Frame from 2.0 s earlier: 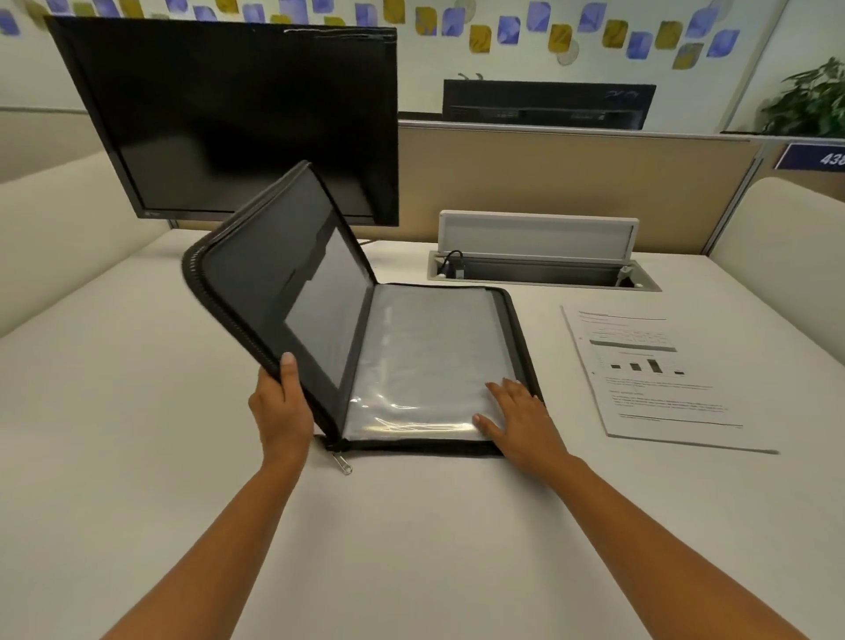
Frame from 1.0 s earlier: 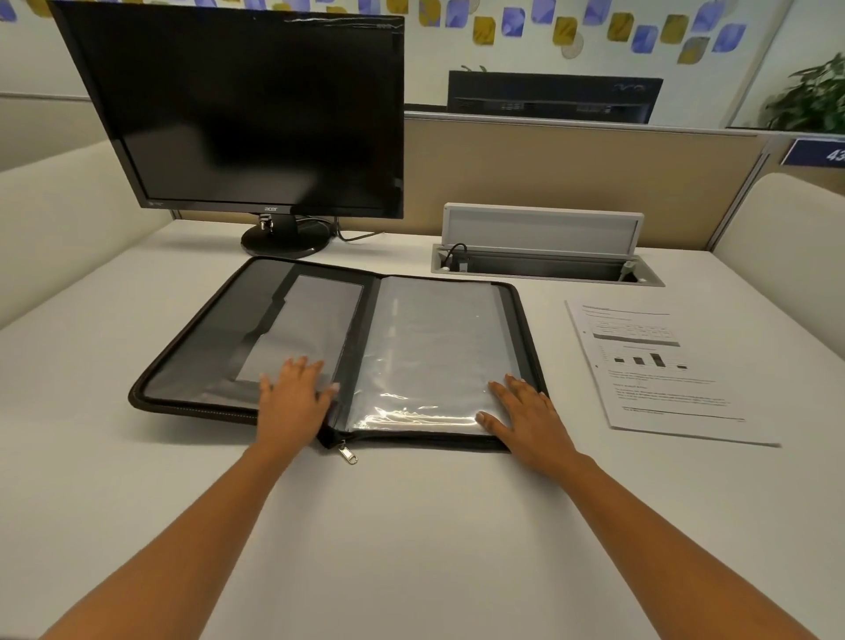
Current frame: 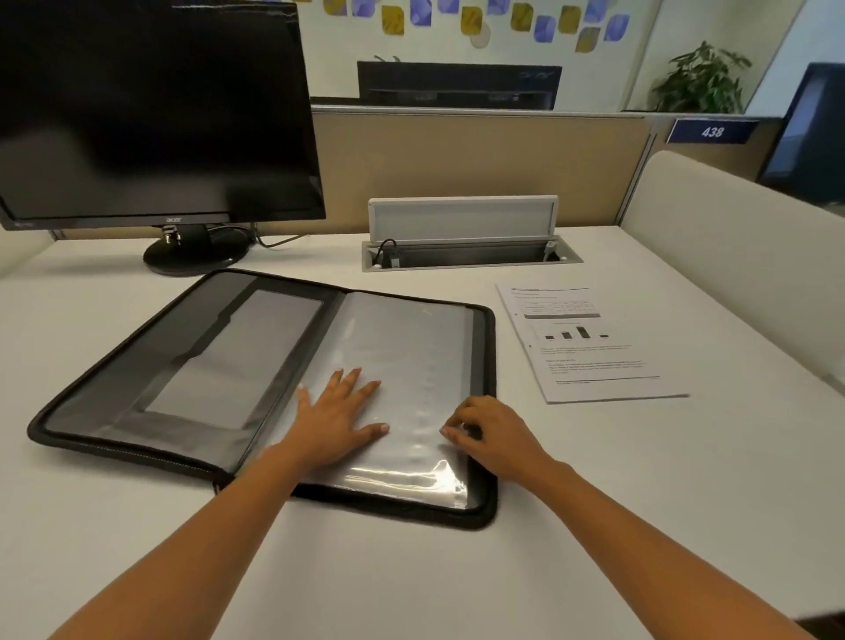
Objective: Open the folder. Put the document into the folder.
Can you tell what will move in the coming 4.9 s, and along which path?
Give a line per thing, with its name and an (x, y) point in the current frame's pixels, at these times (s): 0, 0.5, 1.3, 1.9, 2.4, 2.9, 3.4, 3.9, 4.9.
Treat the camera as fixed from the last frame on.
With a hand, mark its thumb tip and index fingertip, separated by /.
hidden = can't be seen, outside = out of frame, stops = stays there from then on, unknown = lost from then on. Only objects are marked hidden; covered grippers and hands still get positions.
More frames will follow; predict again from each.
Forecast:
blue and black zip folder: (304, 376) (324, 383) stops
printed paper document: (578, 338) (578, 338) (578, 335) (557, 332) (476, 249) (431, 264) (429, 272) (430, 273) (480, 257)
left hand: (393, 422)/(378, 373) (453, 391)/(435, 360) (558, 327)/(538, 334) (514, 338)/(527, 329) (417, 293)/(419, 273) (388, 277)/(391, 269) (386, 285)/(384, 274) (383, 302)/(375, 295) (402, 388)/(370, 357)
right hand: (440, 426)/(445, 426) (541, 359)/(541, 358) (612, 349)/(646, 343) (606, 348)/(617, 346) (517, 277)/(520, 269) (470, 273)/(469, 271) (467, 288)/(468, 285) (471, 291)/(470, 291) (505, 280)/(510, 281)

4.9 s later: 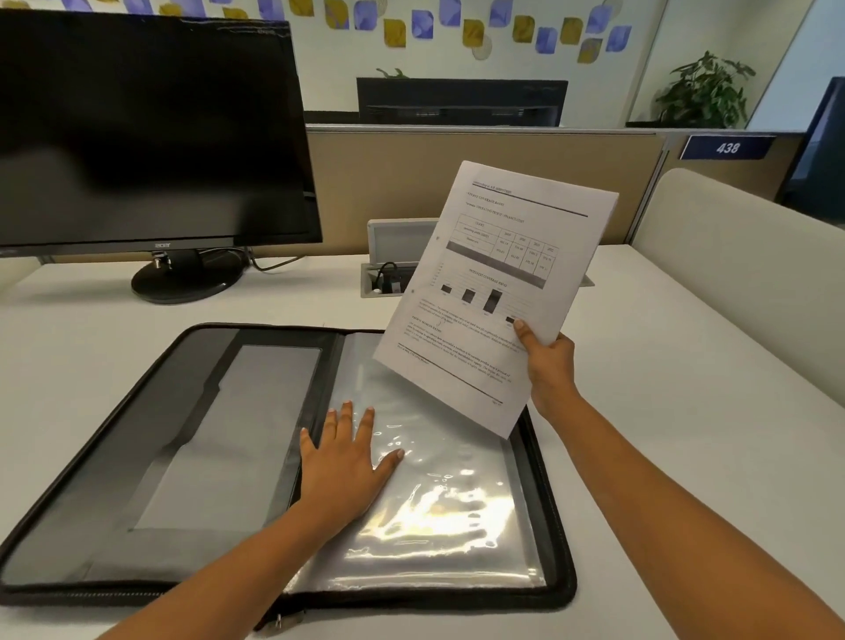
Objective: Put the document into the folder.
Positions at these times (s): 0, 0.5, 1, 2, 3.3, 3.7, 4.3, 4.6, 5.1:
printed paper document: (488, 293) (467, 257) (448, 242) (440, 241) (412, 243) (428, 271) (429, 285) stops
left hand: (401, 447)/(368, 399) (372, 361)/(366, 342) (379, 335)/(375, 335) (377, 330)/(376, 333) (379, 337)/(382, 336) (381, 335)/(381, 331) (352, 310)/(351, 313) (359, 323)/(354, 322) (372, 311)/(366, 311)
right hand: (516, 319)/(521, 319) (485, 283)/(489, 284) (462, 266)/(465, 265) (450, 264)/(453, 261) (424, 265)/(427, 262) (448, 283)/(448, 280) (451, 296)/(449, 291) stops

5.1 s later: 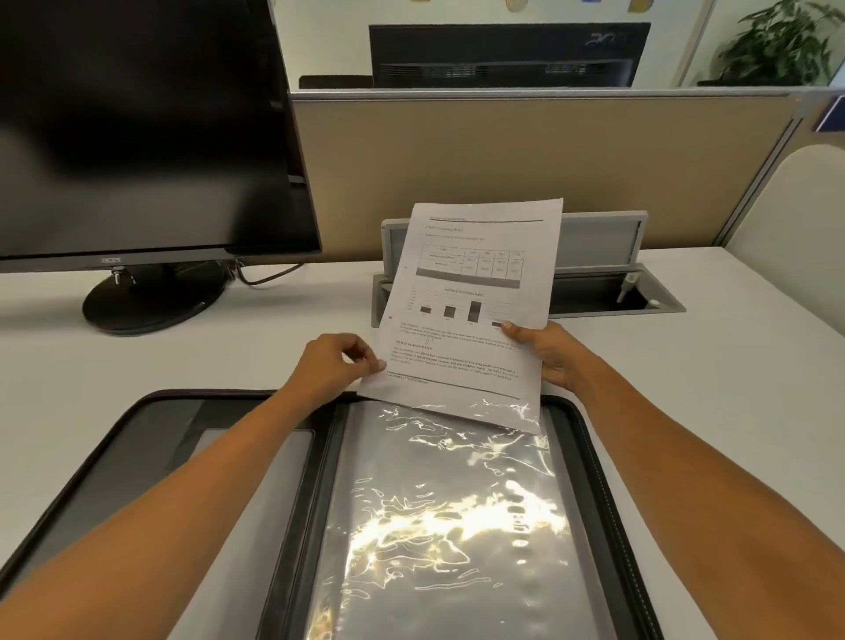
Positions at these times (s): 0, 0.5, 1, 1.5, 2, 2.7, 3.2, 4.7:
printed paper document: (466, 314) (463, 314) (458, 303) (449, 312) (436, 344) (438, 382) (444, 411) (450, 470)
left hand: (384, 363)/(375, 363) (394, 404)/(388, 400) (369, 400)/(373, 386) (354, 400)/(350, 387) (362, 388)/(361, 379) (362, 384)/(366, 366) (367, 374)/(363, 375) (495, 494)/(471, 409)
right hand: (498, 327)/(495, 318) (496, 327)/(491, 317) (491, 319)/(486, 308) (483, 326)/(479, 317) (473, 351)/(466, 342) (490, 340)/(485, 337) (497, 346)/(492, 341) (493, 356)/(498, 346)

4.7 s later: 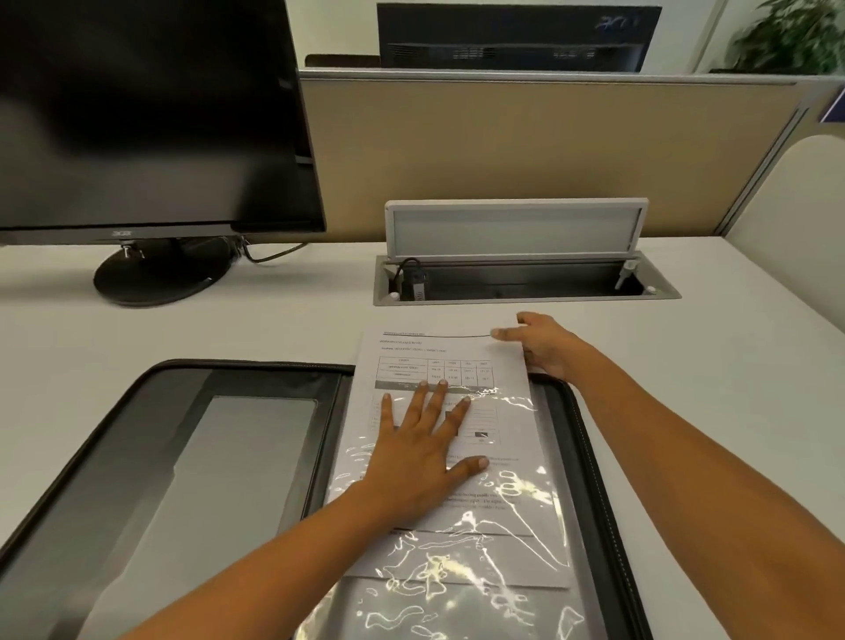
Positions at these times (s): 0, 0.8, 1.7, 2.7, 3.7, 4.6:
printed paper document: (446, 442) (438, 477) (439, 514) (439, 562) (435, 597) outside
left hand: (488, 459)/(468, 384) (490, 458)/(471, 385) (482, 467)/(454, 389) (468, 475)/(429, 397) (468, 473)/(421, 390) outside/(362, 479)
right hand: (490, 335)/(496, 326) (455, 340)/(449, 342) (429, 366)/(427, 362) (401, 391)/(413, 395) (395, 390)/(408, 376) (441, 522)/(448, 471)

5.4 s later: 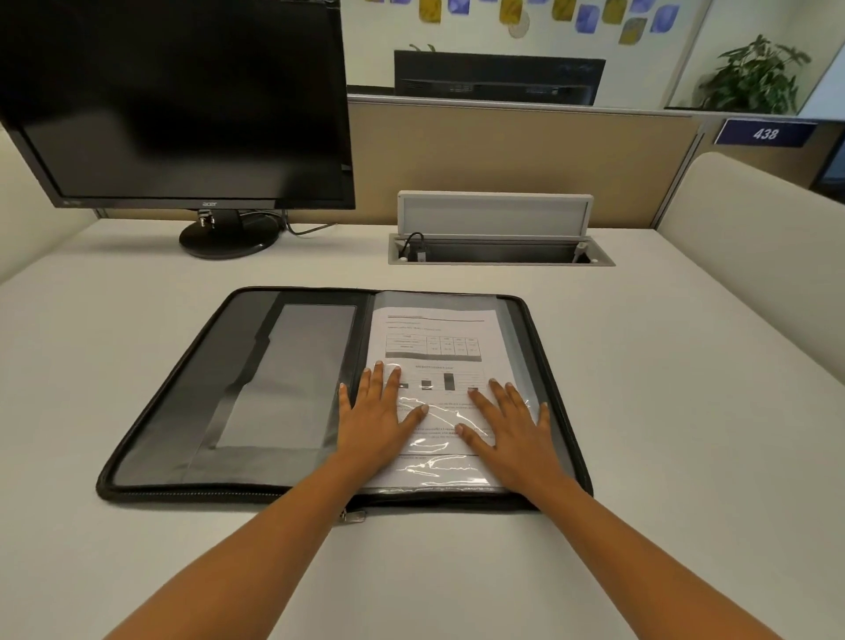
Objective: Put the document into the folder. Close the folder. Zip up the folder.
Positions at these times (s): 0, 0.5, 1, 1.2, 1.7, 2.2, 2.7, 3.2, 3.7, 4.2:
blue and black zip folder: (354, 385) (354, 385) (356, 388) (359, 386) (373, 384) (456, 376) (469, 381) (470, 385) (464, 361) (464, 360)
left hand: (425, 400)/(395, 360) (307, 387)/(271, 366) (196, 396)/(147, 406) (185, 374)/(137, 384) (197, 182)/(217, 223) (473, 297)/(473, 312) (381, 440)/(383, 427) (364, 520)/(369, 469) (354, 475)/(362, 470) (357, 477)/(351, 487)
right hand: (468, 430)/(472, 382) (471, 410)/(482, 374) (477, 405)/(488, 377) (476, 406)/(488, 378) (443, 374)/(452, 340) (510, 271)/(495, 258) (554, 425)/(567, 399) (471, 505)/(460, 425) (458, 464)/(454, 401) (358, 497)/(379, 482)

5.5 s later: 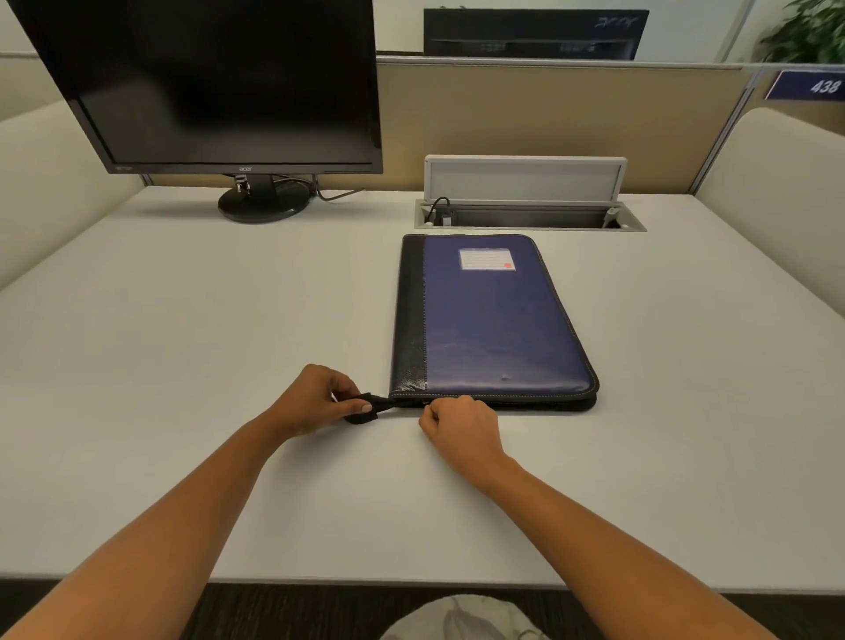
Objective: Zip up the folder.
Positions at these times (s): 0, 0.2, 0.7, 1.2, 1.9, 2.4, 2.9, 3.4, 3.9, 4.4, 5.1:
blue and black zip folder: (485, 317) (481, 318) (476, 315) (467, 316) (456, 317) (436, 320) (433, 321) (429, 320) (428, 320) (421, 320) (409, 317)
left hand: (367, 406)/(366, 409) (357, 403)/(357, 407) (348, 397)/(350, 406) (332, 390)/(330, 395) (464, 420)/(471, 384) (473, 408)/(482, 365) (462, 410)/(473, 370) (456, 403)/(439, 403) (458, 414)/(440, 385) (439, 402)/(422, 388) (403, 394)/(392, 371)
right hand: (431, 400)/(443, 429) (456, 399)/(467, 429) (537, 405)/(551, 434) (566, 405)/(591, 431) (532, 411)/(545, 425) (494, 423)/(503, 430) (498, 410)/(510, 419) (490, 405)/(507, 419) (472, 419)/(482, 437) (463, 409)/(479, 428) (414, 411)/(430, 429)

